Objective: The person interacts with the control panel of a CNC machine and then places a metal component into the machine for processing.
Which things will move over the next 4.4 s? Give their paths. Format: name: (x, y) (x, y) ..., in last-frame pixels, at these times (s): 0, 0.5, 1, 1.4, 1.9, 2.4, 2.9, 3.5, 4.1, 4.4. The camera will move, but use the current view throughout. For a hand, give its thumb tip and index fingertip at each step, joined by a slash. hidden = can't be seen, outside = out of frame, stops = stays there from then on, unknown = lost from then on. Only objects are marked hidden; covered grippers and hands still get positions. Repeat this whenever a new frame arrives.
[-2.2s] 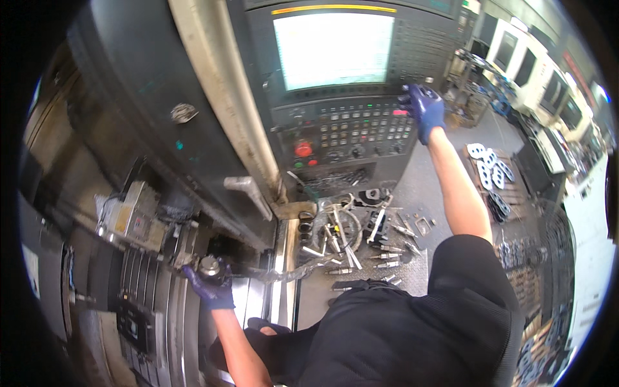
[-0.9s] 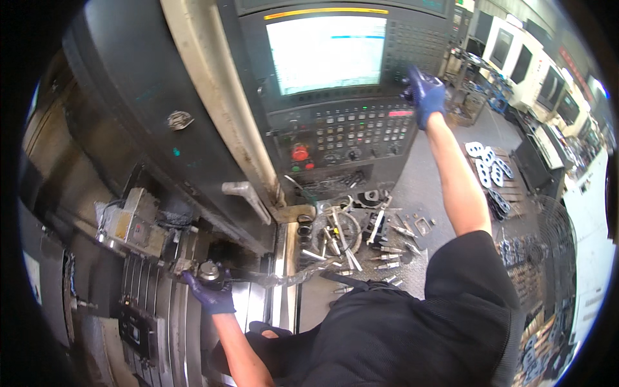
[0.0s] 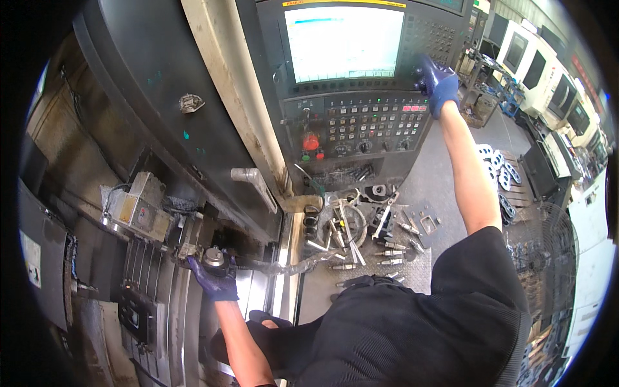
left hand: (189, 256)/(203, 247) (187, 258)/(205, 247) (186, 260)/(202, 249) (185, 261)/(200, 249) (186, 260)/(203, 247) (192, 258)/(204, 247) (197, 252)/(204, 241) stops
right hand: (422, 54)/(419, 64) (366, 143)/(360, 153) (341, 149)/(333, 154) (341, 148)/(335, 151) (342, 149)/(335, 153) (353, 145)/(343, 149) (359, 137)/(351, 139) stops

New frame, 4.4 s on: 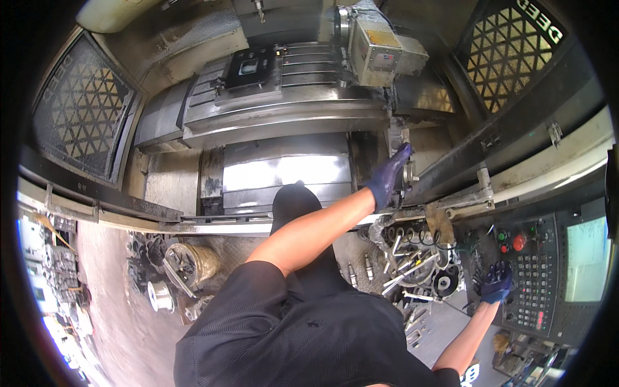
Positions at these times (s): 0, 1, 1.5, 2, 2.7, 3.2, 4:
handwheel pendant with silver dial: (407, 171) (404, 172) (405, 170) (403, 171) (396, 166) stops
left hand: (407, 148)/(408, 146) (403, 148)/(405, 146) (404, 146)/(405, 146) (400, 146)/(408, 152) (393, 137)/(401, 149) stops

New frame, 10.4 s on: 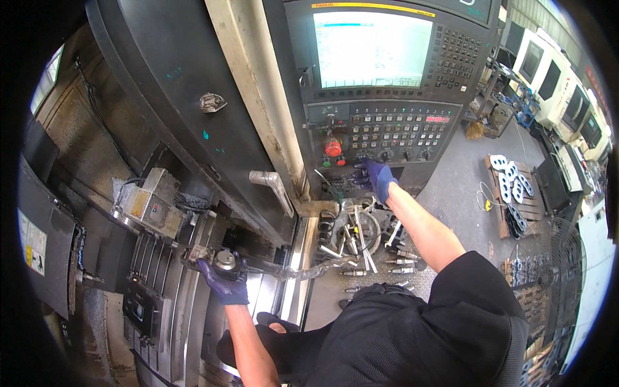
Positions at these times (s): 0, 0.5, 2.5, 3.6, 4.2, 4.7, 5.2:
right hand: (362, 157)/(355, 165) (363, 157)/(358, 165) (438, 88)/(439, 92) stops

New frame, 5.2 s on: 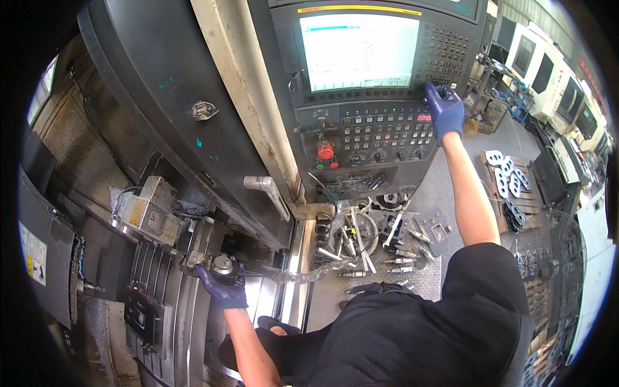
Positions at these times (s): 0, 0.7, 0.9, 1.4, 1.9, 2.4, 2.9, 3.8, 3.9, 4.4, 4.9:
right hand: (427, 87)/(429, 91) (428, 84)/(430, 92) (428, 85)/(429, 92) (428, 85)/(429, 91) (428, 86)/(429, 91) (426, 86)/(430, 90) (427, 87)/(429, 90) (438, 84)/(435, 88) stops

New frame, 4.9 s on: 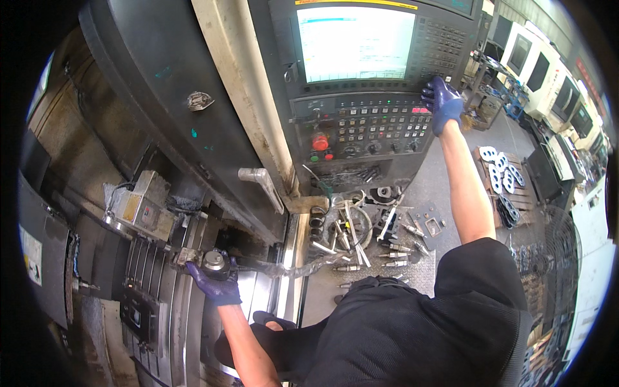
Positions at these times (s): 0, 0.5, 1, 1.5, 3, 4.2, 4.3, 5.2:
handwheel pendant with silver dial: (214, 261) (214, 262) (213, 262) (211, 263) (215, 260) (215, 259) (215, 257) (224, 254)
left hand: (187, 262)/(201, 250) (187, 264)/(202, 251) (186, 263)/(202, 250) (186, 262)/(201, 252) (187, 261)/(203, 248) (188, 259)/(204, 246) (188, 257)/(204, 244) (200, 254)/(209, 244)
right hand: (436, 77)/(432, 80) (436, 76)/(432, 80) (436, 76)/(431, 80) (427, 88)/(422, 91) (370, 147)/(380, 151) (343, 202)/(343, 193) (357, 189)/(357, 185) (382, 142)/(388, 142)

